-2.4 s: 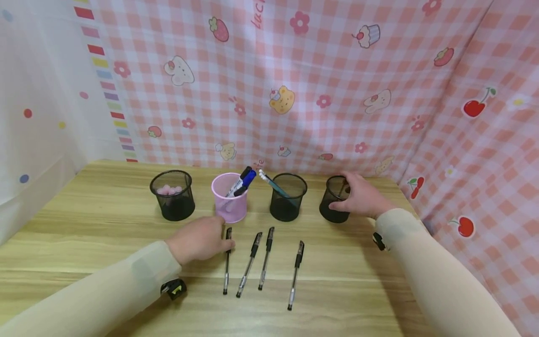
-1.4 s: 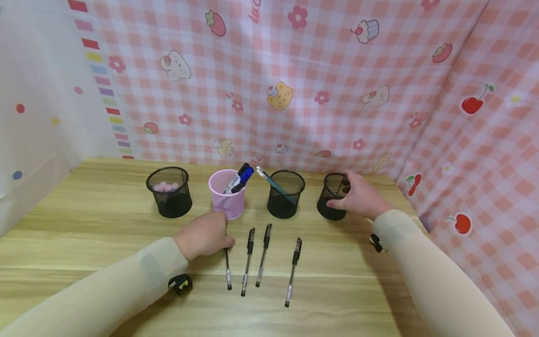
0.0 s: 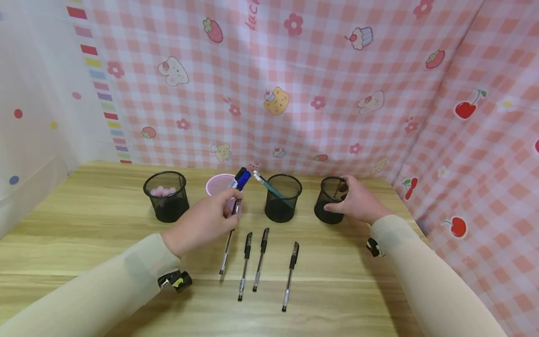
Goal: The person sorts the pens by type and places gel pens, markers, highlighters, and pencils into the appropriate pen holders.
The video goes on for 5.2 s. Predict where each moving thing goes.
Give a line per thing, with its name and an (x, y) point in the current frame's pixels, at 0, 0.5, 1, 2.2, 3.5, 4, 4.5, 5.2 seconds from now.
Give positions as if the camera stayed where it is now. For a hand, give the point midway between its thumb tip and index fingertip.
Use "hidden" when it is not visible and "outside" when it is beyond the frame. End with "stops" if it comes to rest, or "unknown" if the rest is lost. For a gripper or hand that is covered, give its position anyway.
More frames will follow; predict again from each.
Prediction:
black gel pen: (230, 237) (247, 214) (262, 202) (295, 176) (318, 183) (322, 188) (326, 192) (331, 195)
left hand: (241, 207) (250, 188) (258, 174) (282, 158) (304, 168) (308, 171) (311, 174) (314, 178)

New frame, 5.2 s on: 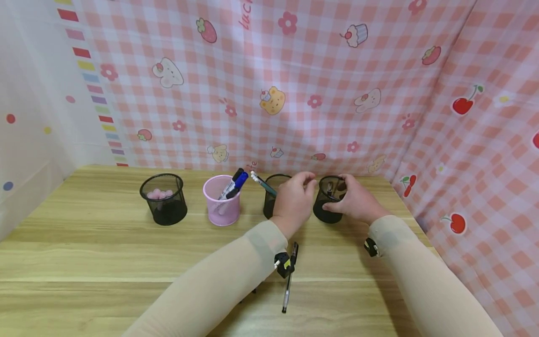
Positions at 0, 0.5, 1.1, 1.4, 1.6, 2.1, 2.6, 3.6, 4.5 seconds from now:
left hand: (312, 177) (315, 184) (312, 196) (306, 202) (301, 207) (289, 213) (274, 219) (252, 225) (250, 237)

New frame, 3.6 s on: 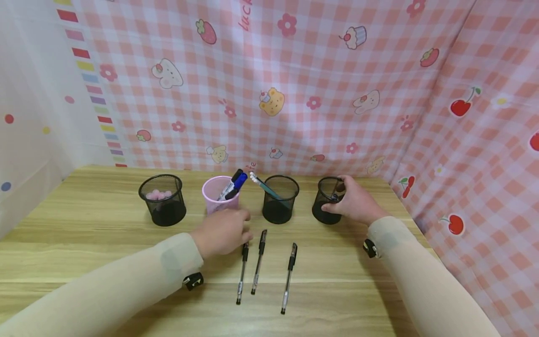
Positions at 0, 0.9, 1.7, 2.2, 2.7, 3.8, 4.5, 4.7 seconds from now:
black gel pen: (243, 270) (243, 270) (244, 271) (234, 269) (233, 266) (240, 249) (247, 243) (252, 238)
left hand: (251, 226) (249, 238) (250, 241) (249, 240) (251, 235) (258, 217) (262, 209) (264, 207)

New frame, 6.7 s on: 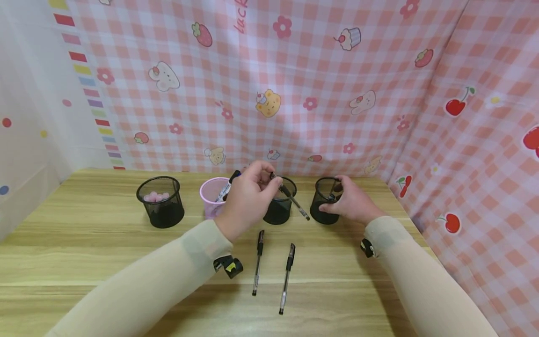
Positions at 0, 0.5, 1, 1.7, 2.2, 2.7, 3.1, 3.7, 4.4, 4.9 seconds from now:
black gel pen: (291, 198) (295, 186) (301, 182) (307, 181) (311, 184) (315, 187) (319, 190) (326, 195) hidden hidden
left hand: (278, 177) (279, 172) (284, 171) (290, 173) (293, 174) (298, 177) (302, 179) (310, 184) (313, 189) (311, 196)

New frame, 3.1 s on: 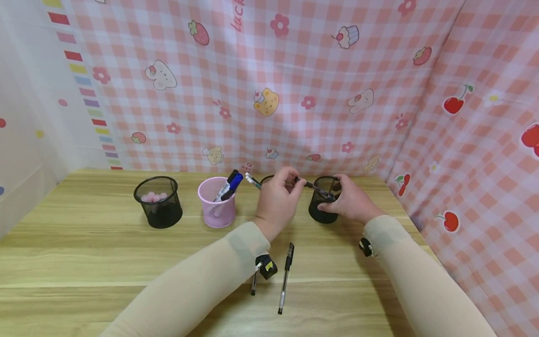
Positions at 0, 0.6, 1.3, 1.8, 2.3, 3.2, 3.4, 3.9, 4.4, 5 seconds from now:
black gel pen: (255, 278) (255, 278) (255, 278) (255, 278) (255, 278) (255, 278) (255, 278) (253, 262) stops
left hand: (300, 178) (308, 183) (312, 188) (309, 195) (300, 213) (263, 228) (261, 233) stops

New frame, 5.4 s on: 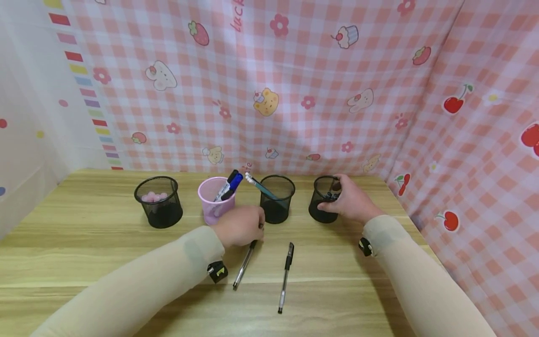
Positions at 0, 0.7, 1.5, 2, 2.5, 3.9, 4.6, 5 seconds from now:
black gel pen: (248, 256) (255, 243) (273, 222) (283, 209) (293, 197) (312, 180) (318, 185) (323, 188)
left hand: (262, 229) (271, 211) (278, 190) (281, 180) (284, 172) (292, 165) (301, 169) (306, 175)

